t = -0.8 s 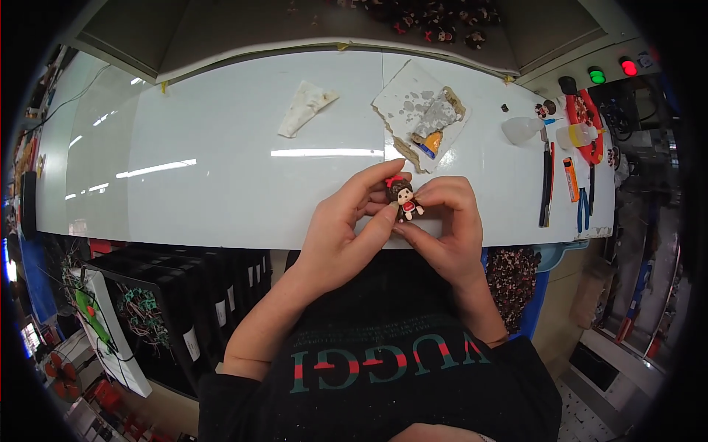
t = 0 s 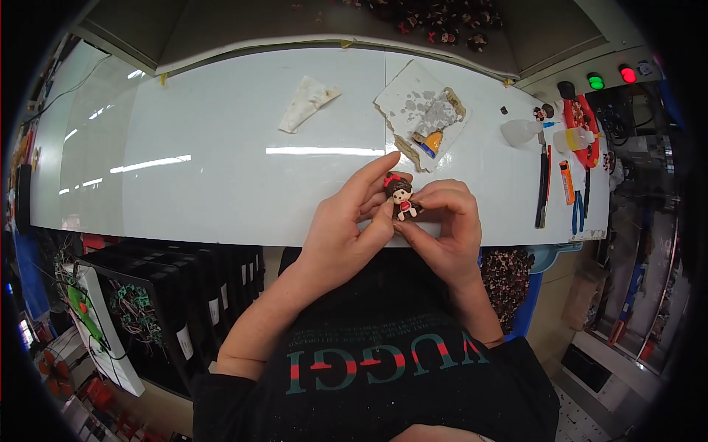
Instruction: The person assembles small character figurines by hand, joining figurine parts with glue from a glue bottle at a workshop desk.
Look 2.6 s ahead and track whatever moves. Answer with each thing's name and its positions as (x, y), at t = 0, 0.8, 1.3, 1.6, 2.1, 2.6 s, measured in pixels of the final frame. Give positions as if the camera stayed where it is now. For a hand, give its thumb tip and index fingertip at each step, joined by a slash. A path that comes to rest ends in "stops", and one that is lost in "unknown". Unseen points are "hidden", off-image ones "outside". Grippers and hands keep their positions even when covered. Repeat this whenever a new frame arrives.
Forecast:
small brown-haired girl figurine with red bow: (402, 197) (409, 187) (406, 180) (400, 187) (402, 188) (408, 182)
left hand: (385, 206)/(393, 157) (382, 181)/(397, 152) (385, 180)/(397, 151) (386, 188)/(397, 157) (388, 182)/(399, 162) (392, 160)/(415, 163)
right hand: (396, 224)/(423, 201) (402, 209)/(426, 188) (399, 209)/(427, 182) (392, 213)/(418, 187) (394, 213)/(421, 186) (399, 211)/(427, 174)

